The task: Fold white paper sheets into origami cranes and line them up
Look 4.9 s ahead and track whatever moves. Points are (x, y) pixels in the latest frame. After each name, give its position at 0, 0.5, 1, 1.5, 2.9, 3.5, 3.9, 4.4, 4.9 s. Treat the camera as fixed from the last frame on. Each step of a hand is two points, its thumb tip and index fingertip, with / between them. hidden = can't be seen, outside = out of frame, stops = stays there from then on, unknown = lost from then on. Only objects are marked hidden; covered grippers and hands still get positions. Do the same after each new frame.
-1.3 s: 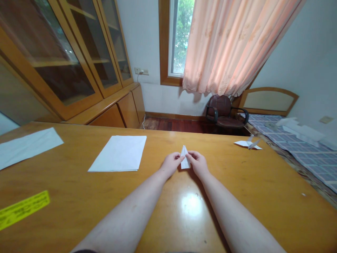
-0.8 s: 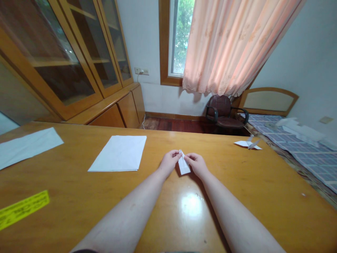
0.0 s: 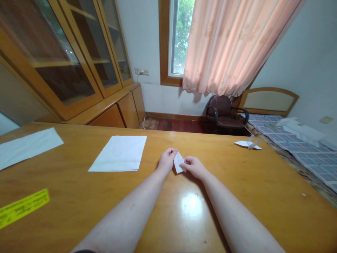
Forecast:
white origami crane: (179, 162) (184, 152) (184, 150) (184, 152) stops
left hand: (178, 150)/(177, 154) (183, 156)/(180, 150) stops
right hand: (180, 166)/(182, 167) (186, 155)/(186, 150) (186, 156)/(184, 153) (187, 156)/(185, 154) (188, 154)/(190, 156) (187, 155)/(188, 154) stops

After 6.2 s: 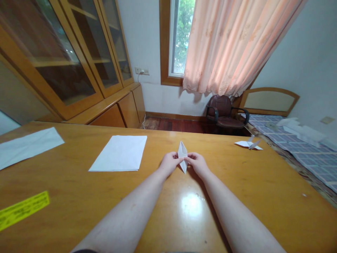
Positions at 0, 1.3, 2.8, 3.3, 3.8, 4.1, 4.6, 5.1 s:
left hand: (185, 159)/(184, 157) (184, 159)/(184, 158) (184, 156)/(185, 155) (182, 155)/(179, 144) (184, 155)/(183, 152) (184, 157)/(183, 154) (180, 158)/(183, 157) (183, 156)/(177, 157)
right hand: (185, 158)/(185, 158) (184, 158)/(185, 158) (185, 158)/(183, 156) (187, 156)/(187, 149) (186, 157)/(186, 153) (187, 157)/(186, 155) (186, 157)/(187, 156) (186, 157)/(190, 156)

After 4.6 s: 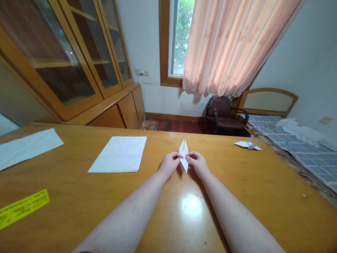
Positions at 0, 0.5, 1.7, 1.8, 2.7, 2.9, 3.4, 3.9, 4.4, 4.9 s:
white origami crane: (184, 155) (184, 156) (180, 154) (179, 152) (183, 156) (184, 157) (184, 158) (186, 159) (187, 164) (187, 167)
right hand: (186, 157)/(187, 157) (186, 158)/(190, 157) (182, 164)/(185, 157) (181, 166)/(184, 157) (185, 158)/(185, 160) (184, 158)/(185, 160) (188, 160)/(185, 161) (185, 158)/(184, 158) (184, 159)/(183, 163) (183, 162)/(183, 166)

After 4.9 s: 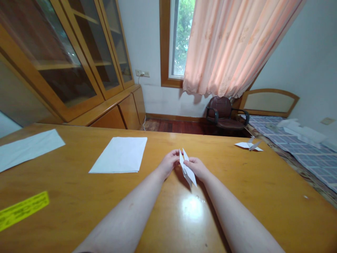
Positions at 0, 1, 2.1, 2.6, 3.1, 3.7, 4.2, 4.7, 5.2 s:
white origami crane: (187, 168) (188, 169) (187, 170) (187, 168) (187, 168) (188, 167) (189, 158) (186, 156) (181, 154)
left hand: (183, 158)/(183, 154) (183, 157)/(181, 157) (182, 156)/(180, 152) (181, 154)/(181, 158) (182, 155)/(181, 158) (181, 153)/(180, 155) (184, 158)/(185, 162) (185, 159)/(185, 159) (181, 153)/(184, 152)
right hand: (183, 162)/(183, 167) (183, 160)/(184, 164) (182, 162)/(183, 166) (183, 160)/(183, 163) (183, 160)/(183, 163) (186, 156)/(186, 161) (194, 150)/(193, 156) (190, 154)/(187, 155) (196, 151)/(192, 149)

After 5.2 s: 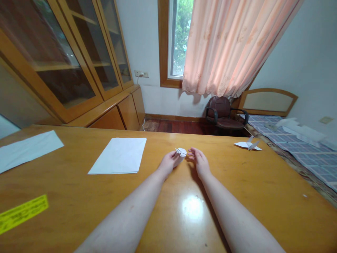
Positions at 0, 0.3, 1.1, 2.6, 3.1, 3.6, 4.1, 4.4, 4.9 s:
white origami crane: (181, 155) (184, 157) (188, 158) (187, 158) (186, 161) (184, 159) stops
left hand: (181, 153)/(184, 152) (185, 156)/(188, 159) (187, 159)/(184, 166) (187, 160)/(185, 164) (185, 158)/(183, 153) (182, 155)/(182, 155) stops
right hand: (196, 151)/(191, 149) (192, 152)/(184, 153) (189, 155)/(187, 156) (188, 155)/(188, 157) (187, 156)/(187, 159) (188, 157)/(186, 157) stops

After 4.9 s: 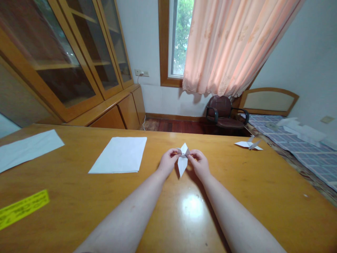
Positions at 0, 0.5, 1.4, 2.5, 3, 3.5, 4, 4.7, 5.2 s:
left hand: (181, 154)/(180, 153) (180, 152)/(179, 152) (181, 154)/(180, 153) (187, 160)/(186, 163) (187, 163)/(184, 166) (186, 165)/(184, 167) (185, 162)/(184, 165) (186, 158)/(184, 167) (185, 158)/(183, 163)

